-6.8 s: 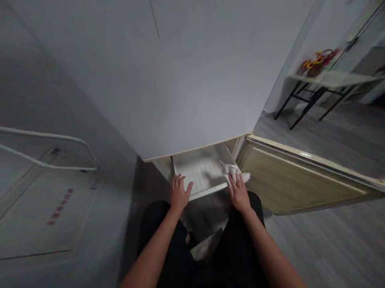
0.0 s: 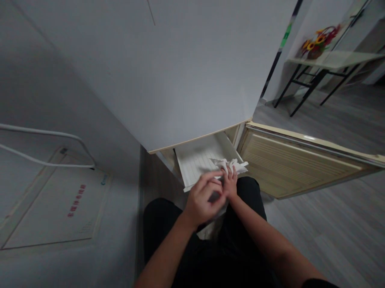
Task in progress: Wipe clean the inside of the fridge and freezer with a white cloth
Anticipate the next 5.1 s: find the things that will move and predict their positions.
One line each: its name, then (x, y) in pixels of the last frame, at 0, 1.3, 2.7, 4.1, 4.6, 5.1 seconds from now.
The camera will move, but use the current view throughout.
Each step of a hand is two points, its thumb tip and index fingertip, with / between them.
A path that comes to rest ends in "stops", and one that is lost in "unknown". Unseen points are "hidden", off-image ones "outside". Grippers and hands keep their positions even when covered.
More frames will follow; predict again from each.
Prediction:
white cloth: (230, 166) (242, 173) (206, 195) (226, 186) (237, 176) (222, 182)
left hand: (223, 196)/(221, 196) (200, 185)/(192, 179) stops
right hand: (221, 181)/(221, 169) (238, 169)/(235, 167) (206, 183)/(195, 191) (229, 175)/(227, 176) (243, 173)/(244, 169) (224, 174)/(215, 173)

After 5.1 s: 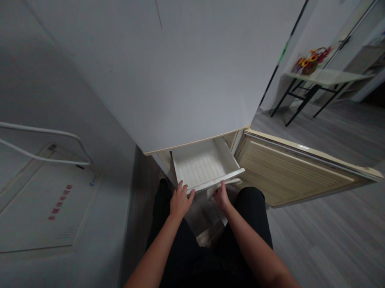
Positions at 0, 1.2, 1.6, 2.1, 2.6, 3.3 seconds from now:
white cloth: (218, 188) (228, 181) (219, 175) (219, 171) (219, 168) (206, 179)
white plastic freezer drawer: (205, 165) (204, 163) (203, 158) (201, 154) (198, 149) (198, 149)
left hand: (193, 190)/(188, 187) (208, 200)/(207, 182) (207, 186)/(203, 168) (199, 171)/(196, 154) unknown
right hand: (220, 180)/(211, 178) (219, 182)/(223, 175) (217, 177)/(216, 170) (211, 183)/(211, 173) (213, 181)/(211, 175) (207, 188)/(204, 188)

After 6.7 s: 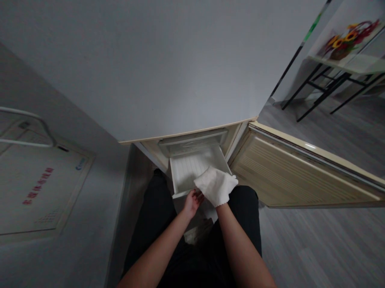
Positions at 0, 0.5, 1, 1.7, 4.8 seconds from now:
white cloth: hidden hidden (185, 171) (203, 162) (176, 174)
left hand: (196, 191)/(198, 191) (192, 195)/(188, 186) (190, 212)/(185, 191) (188, 212)/(183, 191) (190, 206)/(187, 191)

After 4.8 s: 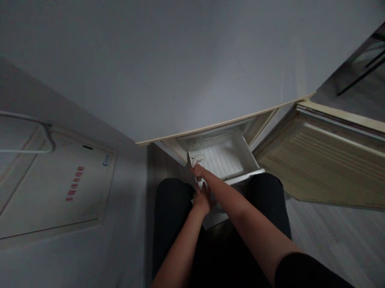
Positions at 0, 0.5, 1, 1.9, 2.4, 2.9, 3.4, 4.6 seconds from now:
white cloth: (196, 166) (188, 165) (210, 164) (254, 163) (243, 151) (233, 149) (244, 144) (198, 178)
left hand: (214, 201)/(210, 184) (203, 201)/(203, 206) (197, 191)/(201, 193) (208, 200)/(206, 186) (207, 198)/(207, 186) (209, 196)/(207, 186) (208, 197)/(207, 186) (201, 187)/(196, 180)
right hand: (188, 168)/(192, 165) (192, 178)/(190, 169) unknown

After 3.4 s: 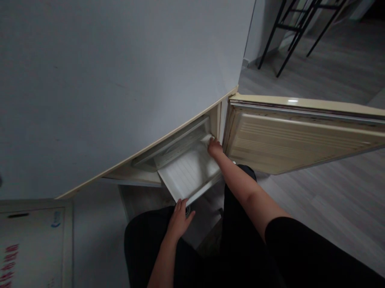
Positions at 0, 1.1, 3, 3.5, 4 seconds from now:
white cloth: (211, 144) (175, 197) (193, 193) (193, 176) (190, 165)
white plastic freezer drawer: (190, 171) (190, 171) (192, 170) (187, 166) (178, 160)
left hand: (192, 210)/(189, 200) (182, 204)/(176, 198) (199, 228)/(198, 221) (198, 227)/(196, 218) (199, 220)/(193, 207)
right hand: (210, 144)/(212, 139) (187, 210)/(184, 199) (206, 180)/(194, 177) (199, 164)/(193, 163) (191, 155)/(187, 155)

